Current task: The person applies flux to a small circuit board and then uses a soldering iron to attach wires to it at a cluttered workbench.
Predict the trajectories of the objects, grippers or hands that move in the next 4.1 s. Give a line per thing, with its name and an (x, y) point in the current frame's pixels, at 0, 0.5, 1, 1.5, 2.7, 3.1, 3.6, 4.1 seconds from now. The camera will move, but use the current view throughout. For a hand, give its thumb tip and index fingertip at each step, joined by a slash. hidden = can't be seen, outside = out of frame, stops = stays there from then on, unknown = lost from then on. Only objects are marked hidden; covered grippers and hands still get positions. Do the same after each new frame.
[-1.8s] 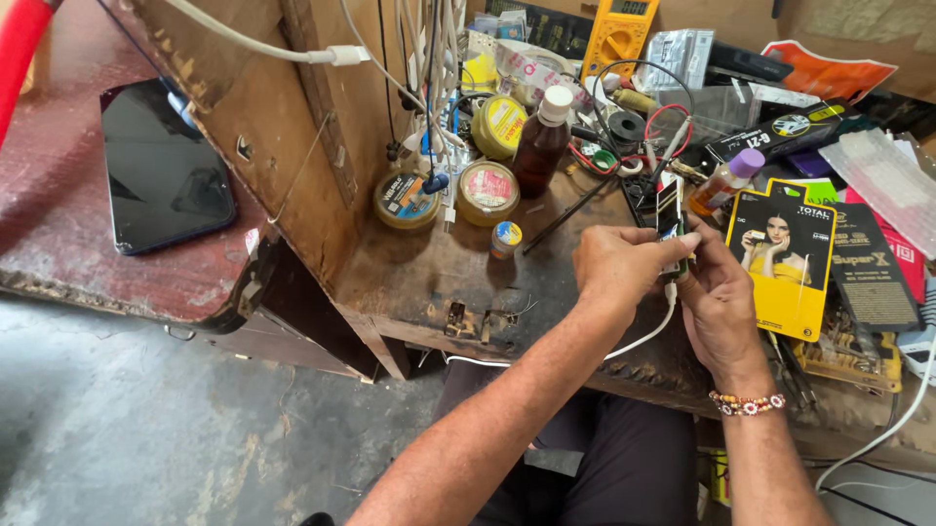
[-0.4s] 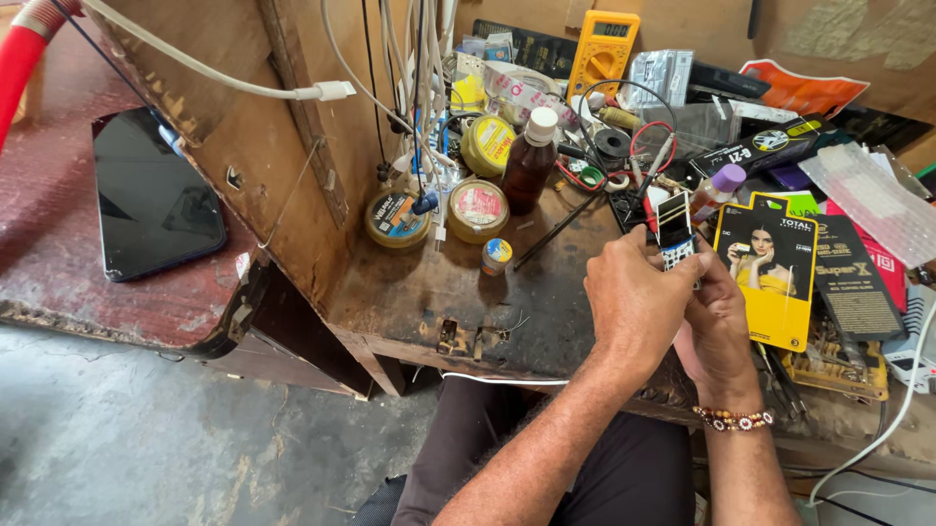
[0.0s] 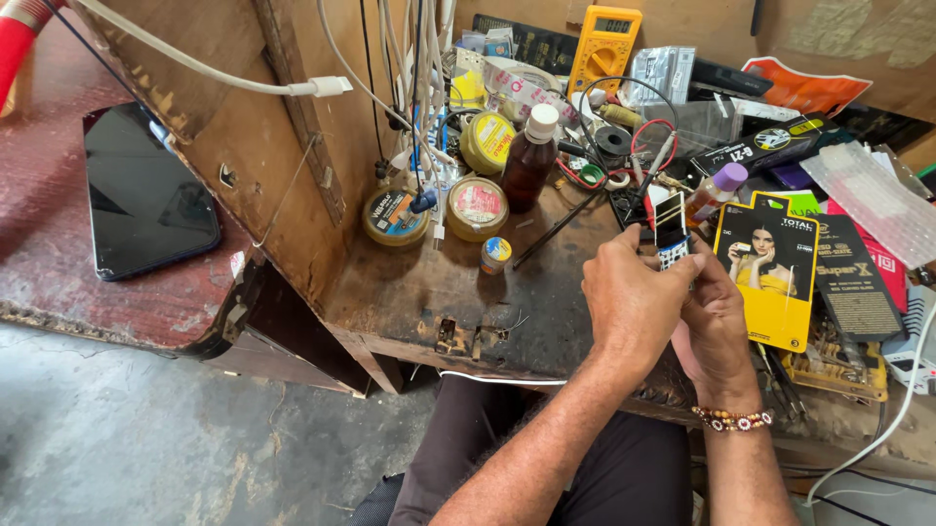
small phone circuit board with screen: (670, 237) (652, 238) (628, 243) (621, 228) (621, 232) (619, 238) stops
white charging cable: (526, 381) (618, 359) (591, 367) (586, 356) (574, 365) stops
tan rubber band: (668, 212) (649, 218) hidden hidden (623, 207) (619, 214) stops
left hand: (698, 257)/(665, 252) (673, 257)/(621, 232) (637, 255)/(590, 231) (632, 246)/(567, 219) (615, 249)/(609, 228) stops
right hand: (669, 288)/(673, 236) (651, 281)/(665, 234) (627, 282)/(638, 232) (626, 293)/(640, 248) (629, 258)/(626, 257) stops

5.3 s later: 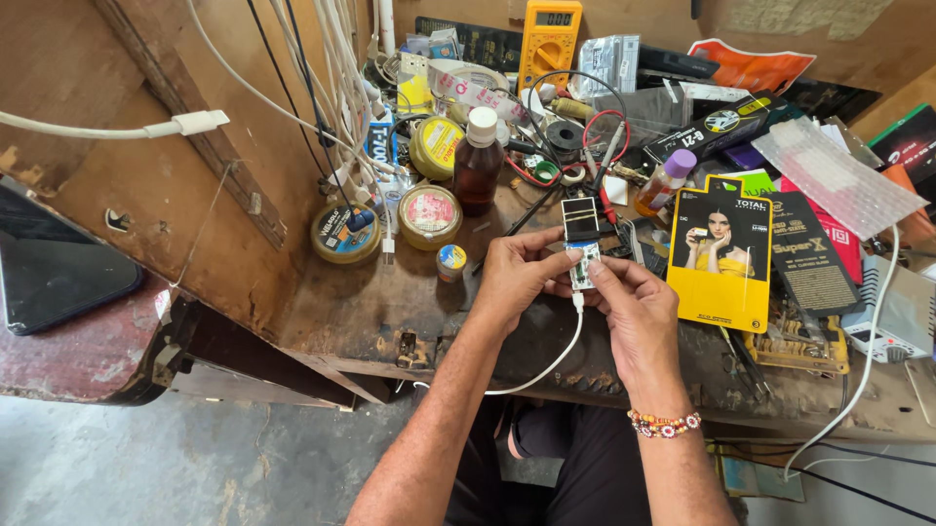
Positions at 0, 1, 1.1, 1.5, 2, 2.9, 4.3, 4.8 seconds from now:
small phone circuit board with screen: (581, 241) (575, 244) (574, 244) (577, 245) (577, 248) (574, 245) (552, 245) (552, 245)
white charging cable: (550, 368) (544, 370) (544, 371) (544, 369) (545, 370) (543, 373) (530, 378) (525, 374)
left hand: (575, 254)/(569, 230) (569, 255)/(565, 229) (568, 255)/(566, 230) (570, 260)/(567, 233) (570, 260)/(565, 235) (566, 257)/(567, 234) (540, 252)/(562, 253) (533, 255)/(561, 253)
right hand: (598, 268)/(589, 263) (620, 257)/(589, 263) (603, 265)/(585, 264) (589, 272)/(585, 262) (589, 273)/(586, 264) (589, 270)/(585, 261) (574, 266)/(572, 233) (569, 274)/(573, 230)

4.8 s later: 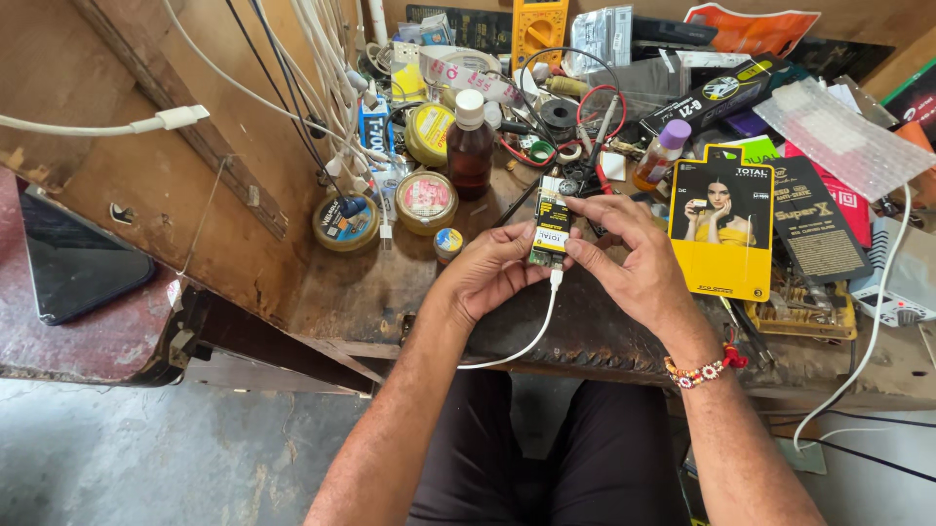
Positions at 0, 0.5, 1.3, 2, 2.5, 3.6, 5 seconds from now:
small phone circuit board with screen: (550, 219) (551, 215) (550, 217) (556, 219) (577, 220) (582, 225) (569, 248)
white charging cable: (526, 349) (531, 348) (531, 349) (531, 345) (549, 341) (467, 359) (518, 350)
black and yellow phone battery: (551, 229) (554, 227) (554, 228) (561, 231) (589, 240) hidden (632, 251)
left hand: (532, 231)/(561, 229) (535, 231)/(562, 229) (536, 230)/(562, 225) (541, 231)/(566, 230) (577, 230)/(571, 229) (585, 237)/(578, 231) (556, 242)/(575, 231)
right hand: (567, 247)/(570, 202) (568, 243)/(571, 199) (564, 248)/(568, 203) (560, 268)/(571, 209) (578, 269)/(583, 218) (610, 242)/(596, 232) (613, 229)/(613, 219)

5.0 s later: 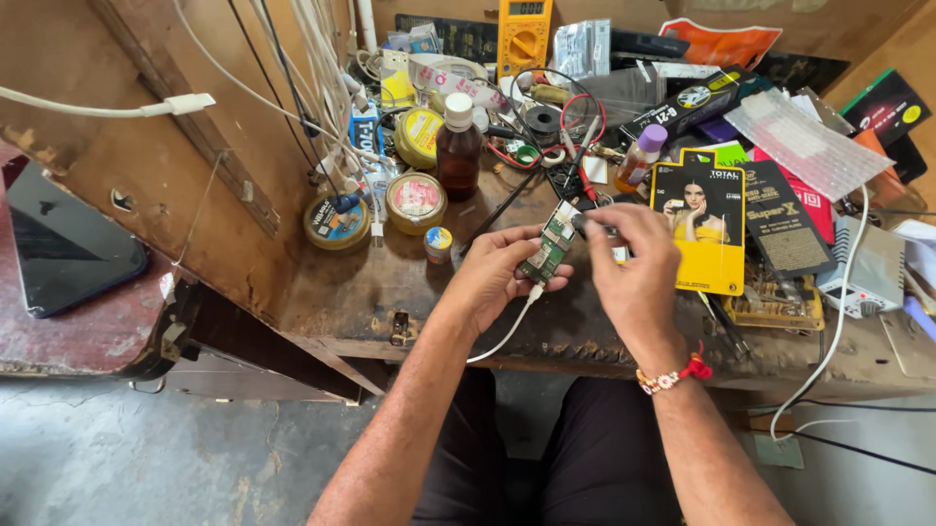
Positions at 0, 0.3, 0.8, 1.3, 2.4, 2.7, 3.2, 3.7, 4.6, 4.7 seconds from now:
small phone circuit board with screen: (551, 245) (547, 249) (540, 246) (540, 237) (549, 245) (542, 241) (536, 235) (564, 190) (548, 211) (547, 213)
white charging cable: (500, 345) (496, 345) (519, 302) (517, 295) (515, 300) (514, 298) (497, 329) (520, 318) (513, 332) (512, 334)
tan rubber band: hidden (560, 226) (547, 229) (562, 217) (549, 285) (545, 304) (606, 231) hidden hidden hidden
left hand: (538, 239)/(556, 229) (539, 242)/(555, 231) (545, 244)/(548, 229) (540, 234)/(541, 218) (544, 245)/(547, 230) (540, 238)/(543, 225) (535, 230)/(538, 218) (560, 194)/(556, 179) (545, 221)/(543, 206) (546, 224)/(542, 207)
right hand: (593, 226)/(594, 217) (567, 225)/(572, 219) (553, 228)/(563, 225) (571, 211)/(576, 212) (570, 178)/(574, 165) (587, 223)/(590, 224) (580, 260)/(582, 260) (574, 216)/(568, 229) (557, 222)/(558, 232) (560, 219)/(556, 230)

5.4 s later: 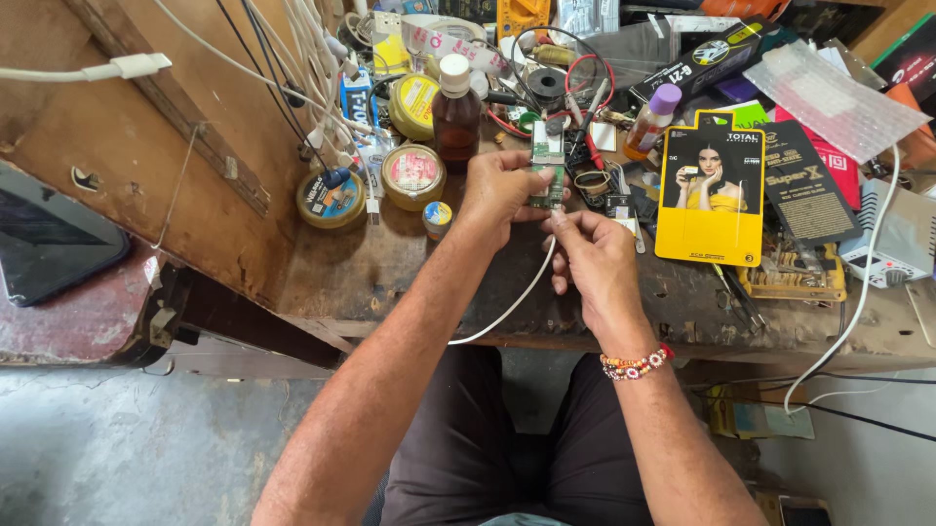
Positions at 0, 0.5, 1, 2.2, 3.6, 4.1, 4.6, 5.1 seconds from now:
small phone circuit board with screen: (547, 165) (546, 164) (529, 118) (496, 78) (535, 134) (540, 162) (529, 186) (529, 186)
white charging cable: (519, 301) (518, 301) (512, 302) (476, 273) (495, 287) (499, 279) (456, 255) (417, 286)
left hand: (552, 174)/(552, 161) (553, 183)/(546, 166) (534, 136)/(532, 121) (500, 106)/(503, 81) (537, 146)/(538, 141) (534, 167)/(520, 154) (422, 291)/(422, 255) (368, 332)/(365, 315)
right hand: (556, 213)/(545, 232) (556, 217)/(546, 232) (561, 217)/(548, 232) (499, 110)/(503, 119) (554, 183)/(557, 181) (555, 190)/(567, 183) (428, 279)/(432, 258) (409, 290)/(406, 291)

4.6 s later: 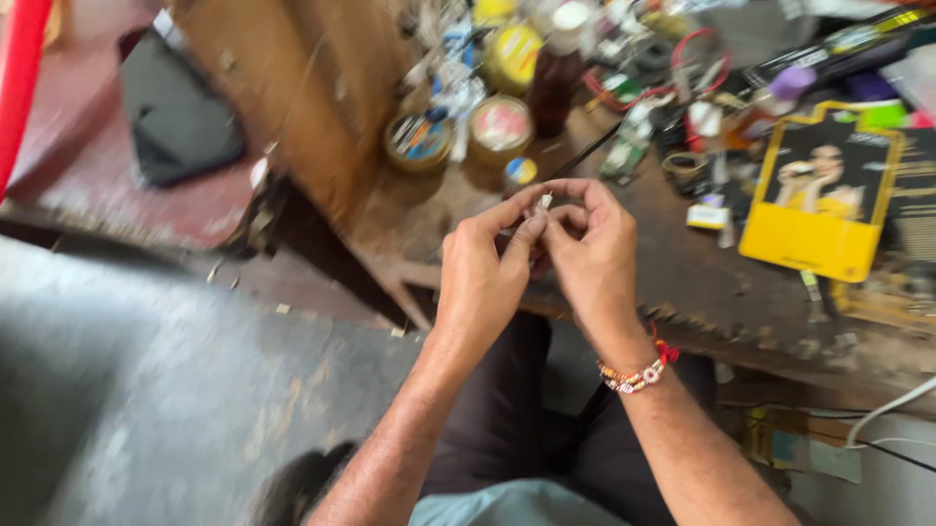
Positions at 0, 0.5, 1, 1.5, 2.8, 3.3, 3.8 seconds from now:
small phone circuit board with screen: (627, 146) (627, 146) (627, 146) (627, 146) (627, 146) (627, 146) (633, 124)
white charging cable: (543, 206) (494, 234) (467, 259) (477, 248) (446, 290) stops
left hand: (537, 217)/(537, 185) (473, 253)/(470, 238) (447, 282)/(443, 271) (463, 270)/(461, 262) (663, 159)/(670, 145) (642, 159)/(620, 124) (625, 150)/(614, 122)
right hand: (536, 212)/(542, 192) (514, 221)/(508, 223) (511, 227)/(506, 227) (511, 230)/(509, 229) (719, 185)/(736, 171) (695, 192)/(752, 166) (692, 193)/(745, 168)

